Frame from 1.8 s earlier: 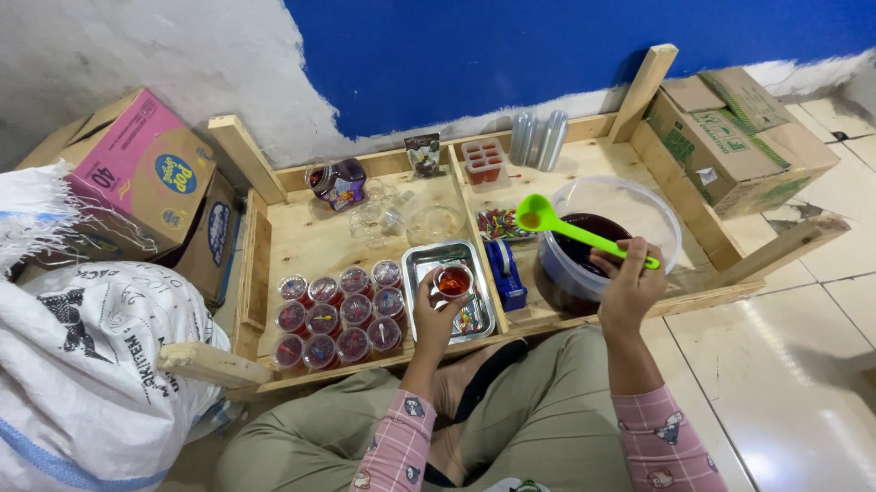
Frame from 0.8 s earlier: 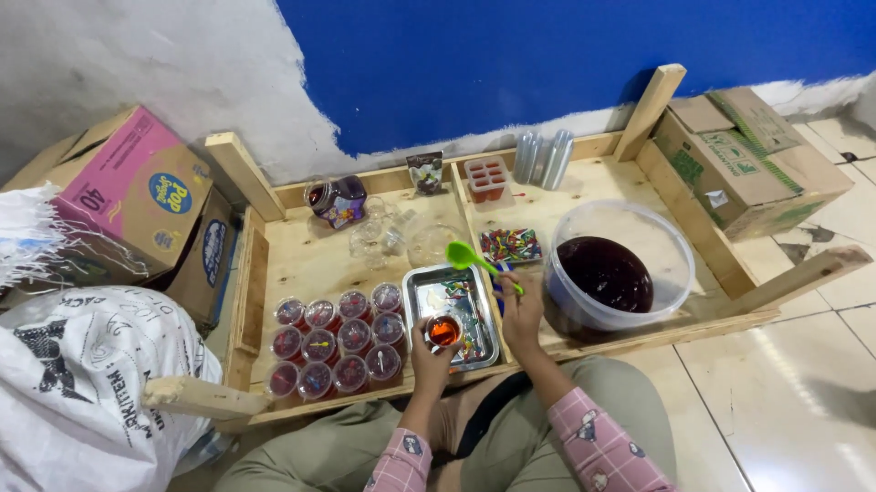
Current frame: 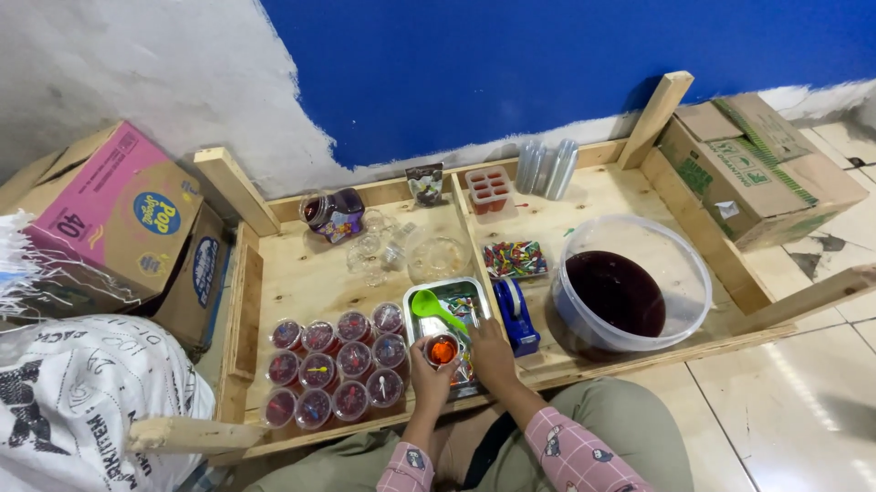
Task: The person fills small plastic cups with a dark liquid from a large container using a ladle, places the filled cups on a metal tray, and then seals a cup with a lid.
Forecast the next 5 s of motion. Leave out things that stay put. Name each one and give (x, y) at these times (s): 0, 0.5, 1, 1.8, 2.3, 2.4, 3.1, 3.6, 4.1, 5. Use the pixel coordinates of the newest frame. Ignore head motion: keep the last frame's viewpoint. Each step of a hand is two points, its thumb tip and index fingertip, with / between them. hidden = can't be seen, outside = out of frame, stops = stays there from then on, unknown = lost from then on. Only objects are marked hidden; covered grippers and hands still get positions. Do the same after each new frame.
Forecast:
clear round cup lid: hidden hidden hidden hidden hidden hidden (430, 240) (436, 240) (438, 327) (440, 349)
left hand: (456, 363)/(429, 340) (455, 361)/(428, 341) (451, 363)/(430, 340) (443, 358)/(429, 327) (436, 267)/(431, 253) (431, 255)/(425, 248) (411, 217)/(410, 226) (429, 226)/(442, 235) (440, 331)/(433, 316) (438, 352)/(426, 336)
right hand: (473, 344)/(470, 326) (457, 334)/(453, 334) (455, 341)/(453, 342) (464, 334)/(464, 322) (453, 272)/(450, 263) (453, 263)/(450, 256) (428, 242)/(427, 244) (435, 245)/(434, 243) (455, 325)/(448, 319) (455, 343)/(453, 332)

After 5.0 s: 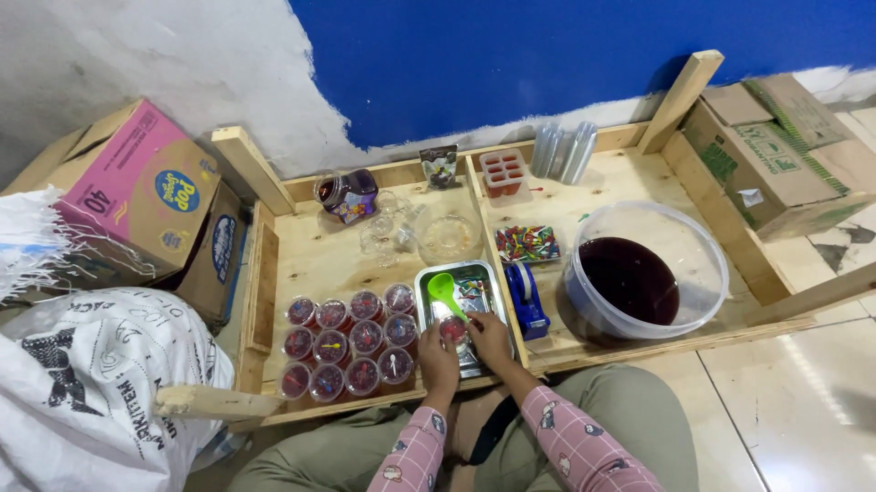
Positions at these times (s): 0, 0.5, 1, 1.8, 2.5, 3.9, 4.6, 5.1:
small clear plastic cup of red liquid: (452, 333) (453, 330) (456, 328) (484, 331) (480, 335) (478, 336) (470, 336) (466, 336)
clear round cup lid: (452, 331) (453, 328) (456, 324) (484, 328) (480, 333) (478, 334) (470, 334) (466, 333)
left hand: (450, 334)/(439, 318) (454, 340)/(437, 320) (458, 337)/(437, 318) (476, 328)/(463, 316) (472, 327)/(463, 318) (464, 317)/(466, 318) (458, 320)/(458, 323) (448, 318)/(464, 316)
right hand: (467, 326)/(465, 314) (462, 329)/(460, 322) (470, 322)/(472, 316) (499, 325)/(494, 325) (494, 328)/(489, 324) (491, 318)/(489, 329) (478, 341)/(475, 336) (476, 337)/(473, 335)

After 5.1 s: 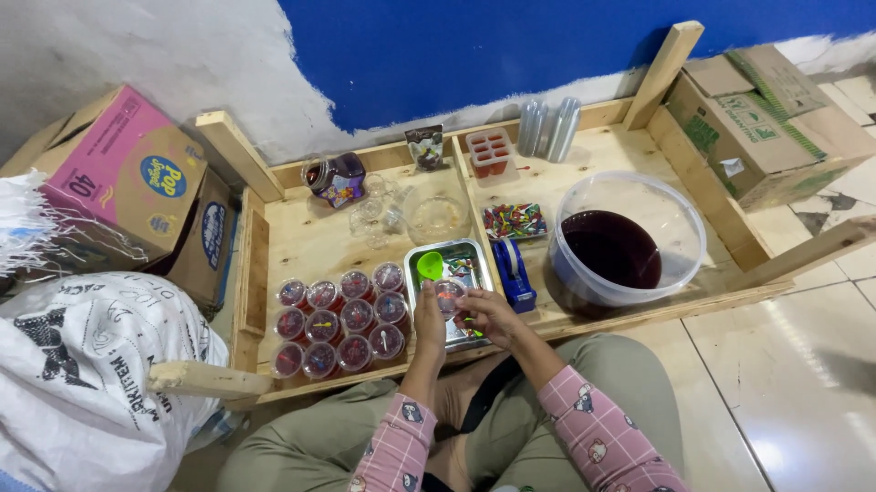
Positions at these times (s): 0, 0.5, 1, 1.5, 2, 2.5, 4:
left hand: (428, 281)/(445, 281) (444, 281)/(454, 290) (452, 288)/(456, 298) (449, 292)/(437, 278) (449, 293)/(441, 280) (437, 284)/(443, 279) (442, 284)/(435, 284)
right hand: (457, 300)/(455, 299) (468, 277)/(452, 295) (460, 284)/(454, 301) (467, 271)/(458, 287) (466, 273)/(458, 290) (458, 279)/(451, 293) (450, 282)/(451, 298)

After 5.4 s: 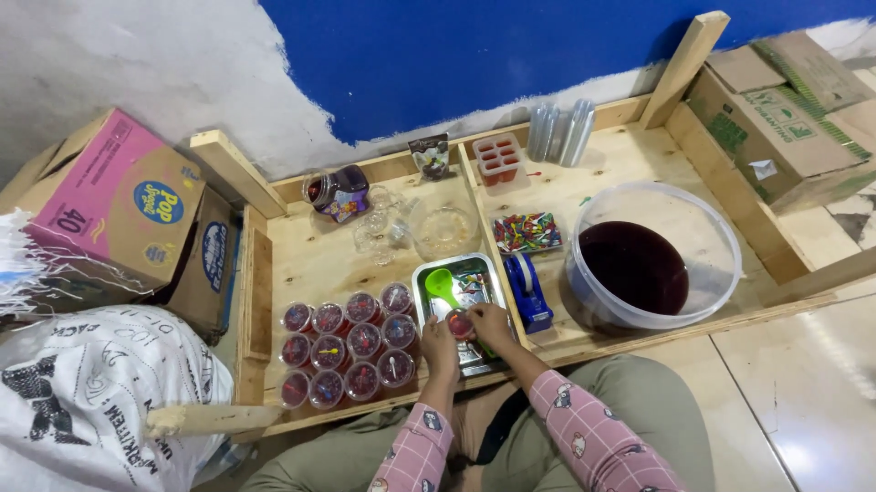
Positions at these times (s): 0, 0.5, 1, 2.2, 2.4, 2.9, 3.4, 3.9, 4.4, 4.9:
left hand: (444, 321)/(437, 316) (450, 323)/(435, 309) (471, 335)/(474, 312) (455, 346)/(455, 329) (448, 342)/(446, 335) (443, 338)/(439, 322) (451, 350)/(439, 326) (450, 351)/(438, 327) (467, 352)/(473, 344) (555, 330)/(540, 306)
right hand: (466, 316)/(465, 315) (459, 318)/(458, 313) (480, 315)/(481, 314) (460, 335)/(460, 331) (454, 334)/(453, 328) (449, 322)/(450, 316) (452, 327)/(446, 321) (455, 332)/(449, 324) (546, 331)/(545, 322) (559, 315)/(556, 306)

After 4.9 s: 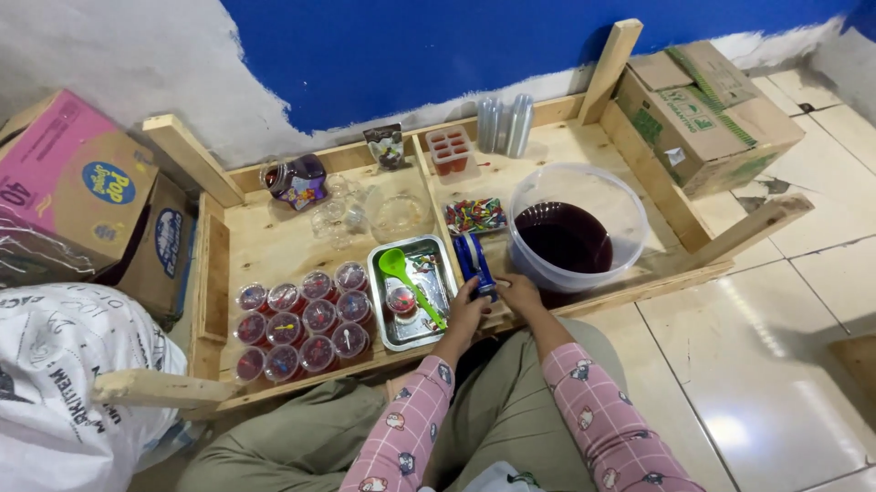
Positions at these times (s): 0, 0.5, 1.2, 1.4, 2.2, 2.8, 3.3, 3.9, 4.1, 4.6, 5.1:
left hand: (489, 299)/(477, 280) (486, 284)/(477, 275) (485, 290)/(482, 285) (487, 292)/(484, 286) (496, 297)/(490, 287) (456, 310)/(449, 295) (414, 312)/(398, 299) (403, 315)/(390, 298) (403, 314)/(390, 297) (412, 320)/(392, 298) (413, 322)/(391, 301)
right hand: (496, 289)/(494, 281) (491, 282)/(494, 282) (493, 287)/(500, 292) (491, 290)/(501, 295) (493, 290)/(502, 293) (465, 293)/(466, 293) (411, 306)/(415, 304) (407, 302)/(411, 300) (403, 294)/(405, 292) (399, 297)/(403, 295) (398, 297)/(410, 286)

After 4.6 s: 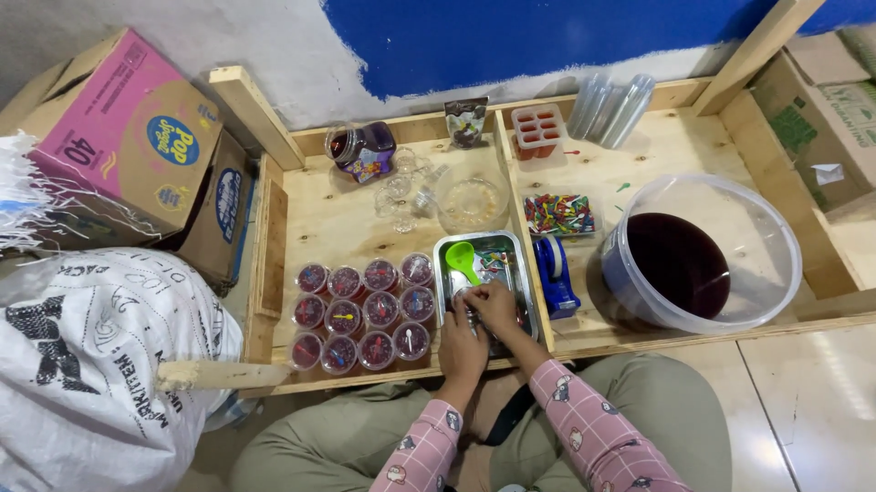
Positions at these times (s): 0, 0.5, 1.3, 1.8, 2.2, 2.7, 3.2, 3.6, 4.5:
small clear plastic cup of red liquid: (468, 312) (468, 312) (469, 307) (442, 325) (410, 326) (354, 300) (343, 282) stops
clear round cup lid: (468, 310) (468, 310) (469, 304) (442, 322) (410, 325) (353, 298) (343, 281) stops
tiny green plastic spoon: hidden hidden (469, 303) (442, 320) (411, 325) (354, 299) (344, 282) stops
left hand: (481, 330)/(461, 302) (482, 333)/(459, 305) (464, 324)/(448, 303) (426, 331)/(418, 316) (391, 336)/(385, 320) (353, 321)/(328, 296) (337, 300)/(313, 279) (336, 297)/(308, 277) (388, 230)/(383, 219)
right hand: (464, 298)/(468, 296) (463, 298)/(478, 287) (475, 294)/(482, 290) (455, 313)/(458, 314) (422, 320)/(424, 317) (365, 295)/(367, 288) (349, 282)/(348, 271) (348, 284)/(350, 269) (422, 228)/(419, 219)

